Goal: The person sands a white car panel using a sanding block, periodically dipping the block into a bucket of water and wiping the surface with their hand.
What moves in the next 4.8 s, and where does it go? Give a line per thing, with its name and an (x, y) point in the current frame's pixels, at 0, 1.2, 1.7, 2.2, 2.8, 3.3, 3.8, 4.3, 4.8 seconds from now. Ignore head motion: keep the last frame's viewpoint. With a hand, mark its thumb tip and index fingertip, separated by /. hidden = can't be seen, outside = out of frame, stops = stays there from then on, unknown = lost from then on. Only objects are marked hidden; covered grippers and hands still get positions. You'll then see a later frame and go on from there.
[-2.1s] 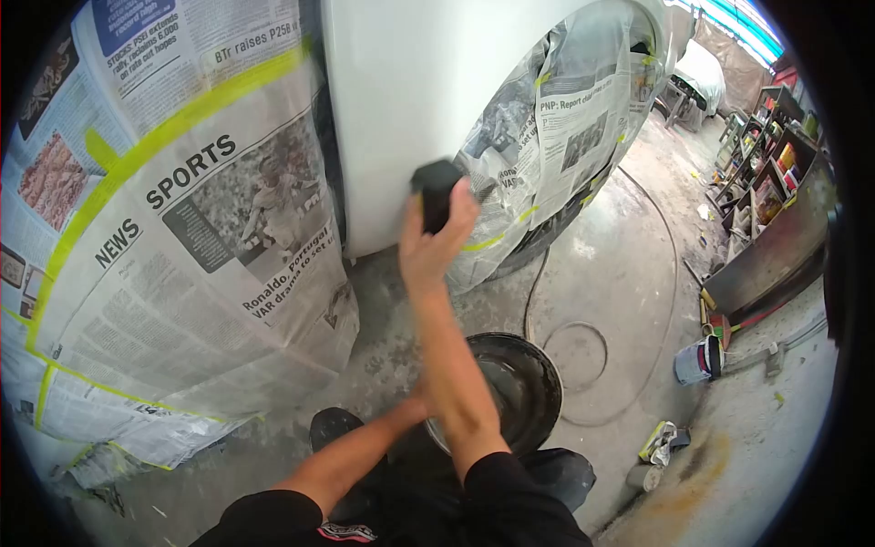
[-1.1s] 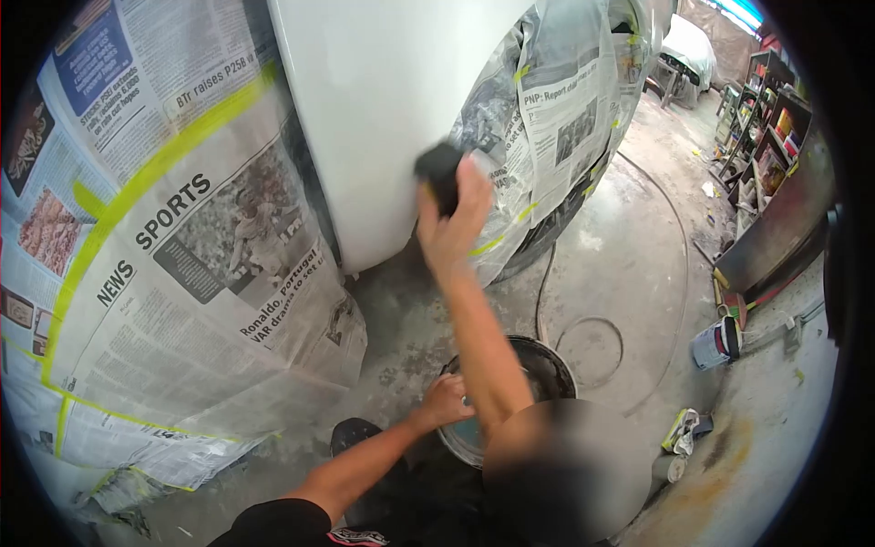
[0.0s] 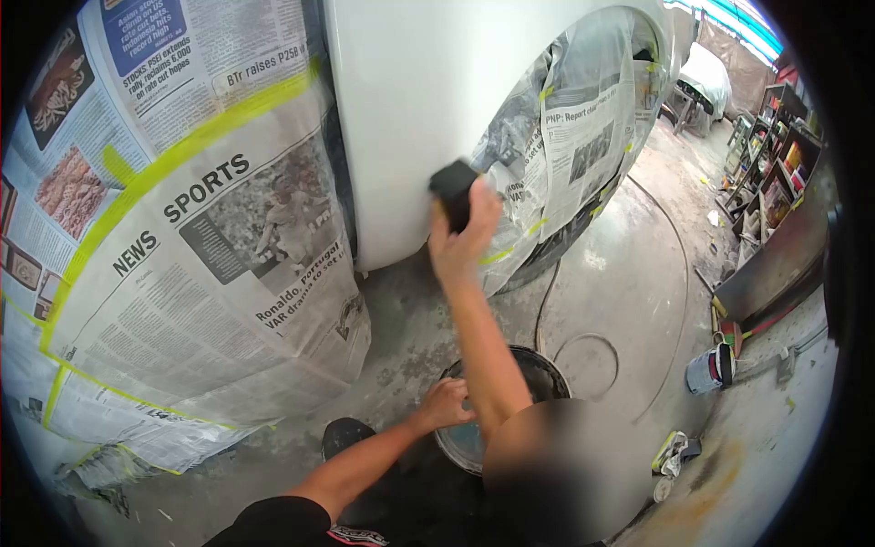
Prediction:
black sanding block: (455, 193) (473, 134) (437, 202) (408, 246) (388, 254) (393, 262) (425, 230) (417, 261) (433, 210)
right hand: (445, 186)/(488, 162) (462, 137)/(510, 106) (420, 197)/(465, 173) (390, 246)/(424, 238) (376, 257)/(398, 249) (379, 260)/(413, 252) (397, 242)/(445, 235) (398, 253)/(436, 247) (415, 212)/(459, 196)

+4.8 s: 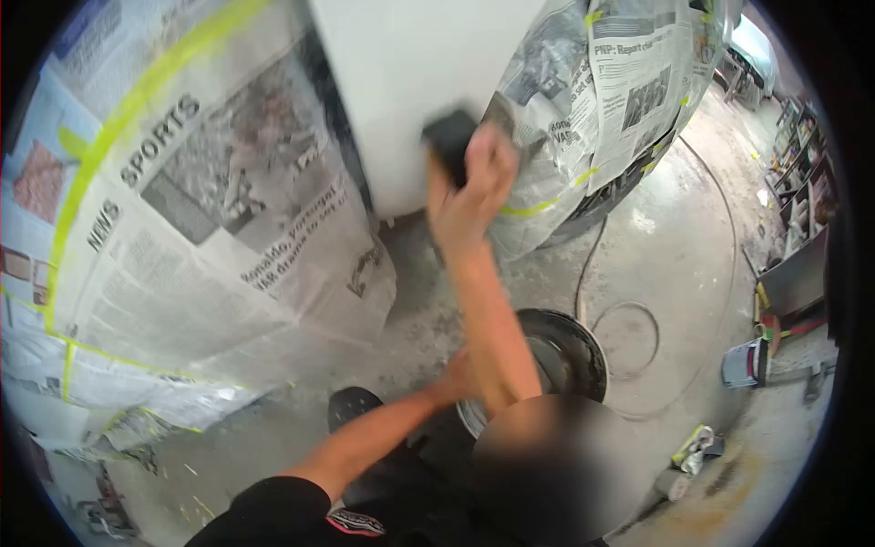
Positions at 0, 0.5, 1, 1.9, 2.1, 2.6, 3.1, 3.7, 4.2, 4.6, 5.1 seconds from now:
black sanding block: (454, 145) (518, 322) (524, 352) (517, 342) (513, 349) (550, 224) (428, 162) (407, 198) (431, 146) (448, 138) (442, 175)
black water bucket: (539, 372) (525, 387) (529, 363) (525, 355) stops
left hand: (525, 368)/(511, 353) (487, 369)/(472, 340) (471, 330)/(470, 313) (459, 278)/(431, 271) (419, 211)/(390, 220) (507, 237)/(463, 209) (542, 291)/(521, 267) (571, 296)/(550, 269) (554, 299)/(536, 274) stops
right hand: (433, 148)/(486, 126) (520, 336)/(516, 295) (504, 357)/(499, 345) (510, 354)/(493, 349) (522, 359)/(498, 345) (557, 240)/(532, 199) (440, 176)/(378, 193) (416, 214)/(367, 233) (430, 188)/(373, 208) (444, 175)/(377, 196) (438, 195)/(379, 213)

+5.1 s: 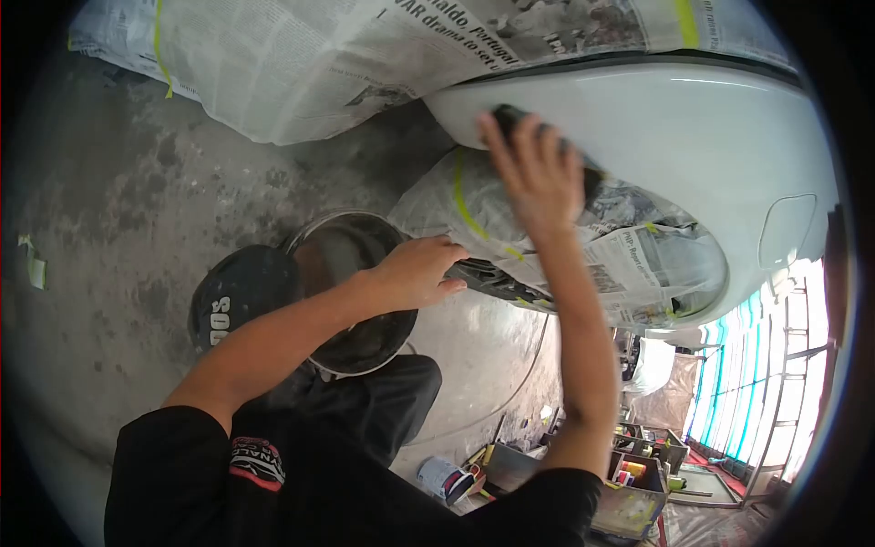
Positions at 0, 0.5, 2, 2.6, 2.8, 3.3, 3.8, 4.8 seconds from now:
black sanding block: (541, 155) (516, 132) (616, 160) (600, 167) (592, 131) (526, 139) (539, 135) (534, 140)
left hand: (457, 285)/(461, 257) (462, 282)/(464, 257) (456, 286)/(458, 257) (448, 269)/(451, 244) (449, 272)/(451, 245) (442, 264)/(444, 238) (438, 259)/(441, 234) (354, 220)/(345, 211)
right hand: (513, 153)/(488, 107) (497, 137)/(465, 92) (568, 147)/(562, 94) (570, 151)/(574, 105) (567, 126)/(566, 77) (505, 136)/(475, 94) (509, 137)/(492, 89) (511, 140)/(560, 142)

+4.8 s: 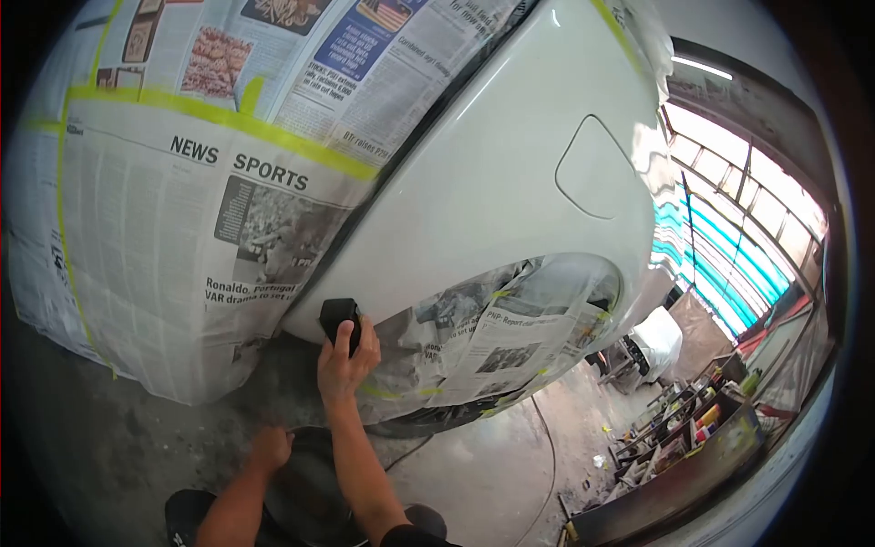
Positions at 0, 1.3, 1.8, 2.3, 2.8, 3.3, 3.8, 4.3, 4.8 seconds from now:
black sanding block: (340, 324) (341, 320) (329, 339) (358, 300) (358, 320) (396, 314) (429, 281) (354, 319) (352, 296)
right hand: (333, 331)/(350, 317) (333, 326)/(329, 308) (324, 337)/(314, 320) (339, 318)/(329, 294) (354, 327)/(355, 310) (400, 309)/(422, 292) (423, 292)/(445, 266) (348, 322)/(335, 306) (336, 319)/(324, 294)

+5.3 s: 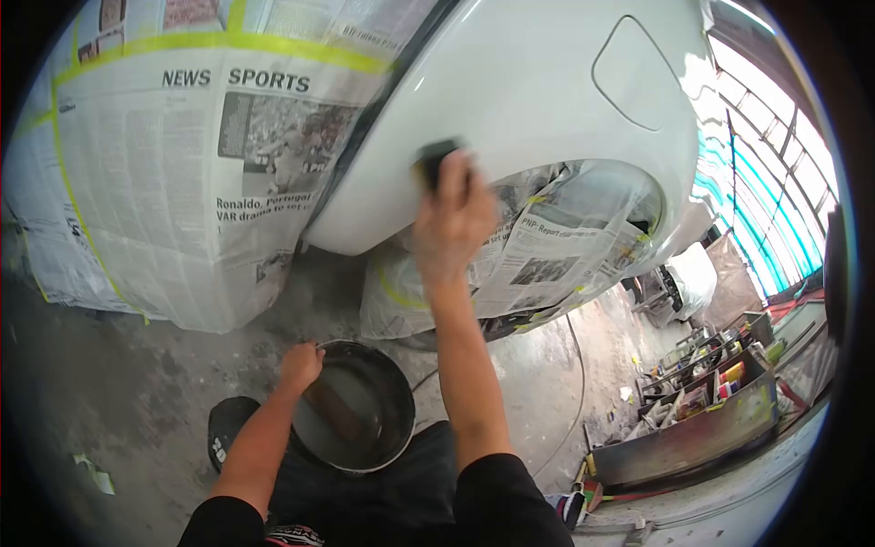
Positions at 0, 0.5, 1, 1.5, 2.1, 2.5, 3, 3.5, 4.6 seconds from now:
black sanding block: (443, 171) (384, 238) (357, 384) (336, 406) (362, 373) (460, 148) (525, 92) (485, 134) (406, 195)
black water bucket: (351, 406) (351, 409) (351, 409) (354, 408) (354, 408) (354, 409) (352, 407) (352, 409) (366, 426)
left hand: (322, 351)/(314, 347) (329, 333)/(317, 317) (359, 369)/(331, 365) (348, 405)/(342, 389) (374, 382)/(368, 356) (447, 177)/(480, 135) (505, 119)/(548, 81) (494, 138)/(537, 108) (406, 210)/(442, 185)
right hand: (447, 179)/(469, 146) (374, 247)/(378, 212) (367, 390)/(376, 371) (392, 382)/(403, 368) (394, 378)/(405, 370) (390, 379)/(404, 370) (386, 383)/(402, 370) (383, 384)/(401, 369) (440, 103)/(462, 43)

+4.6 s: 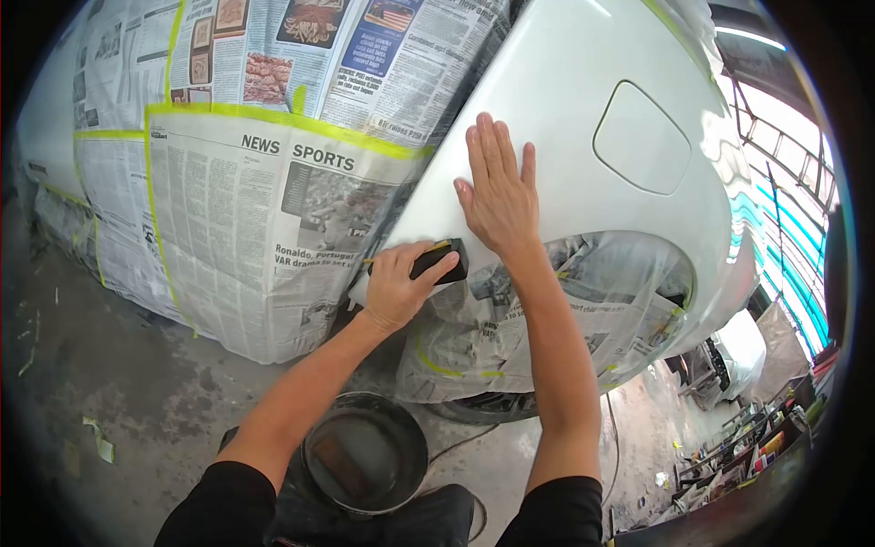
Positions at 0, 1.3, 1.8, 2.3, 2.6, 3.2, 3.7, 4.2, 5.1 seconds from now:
black sanding block: (429, 263) (553, 156) (599, 123) (541, 184) (596, 169) (508, 224) (525, 219) (552, 178) (589, 124)
black water bucket: (364, 453) (384, 458) stops
left hand: (431, 276)/(457, 255) (546, 176)/(580, 142) (586, 147)/(618, 113) (536, 194)/(575, 166) (580, 190)/(621, 171) (501, 224)/(552, 215) (519, 223)/(566, 215) (530, 198)/(572, 176) (576, 147)/(611, 120)
right hand: (459, 185)/(472, 131) (397, 430)/(419, 420) stops

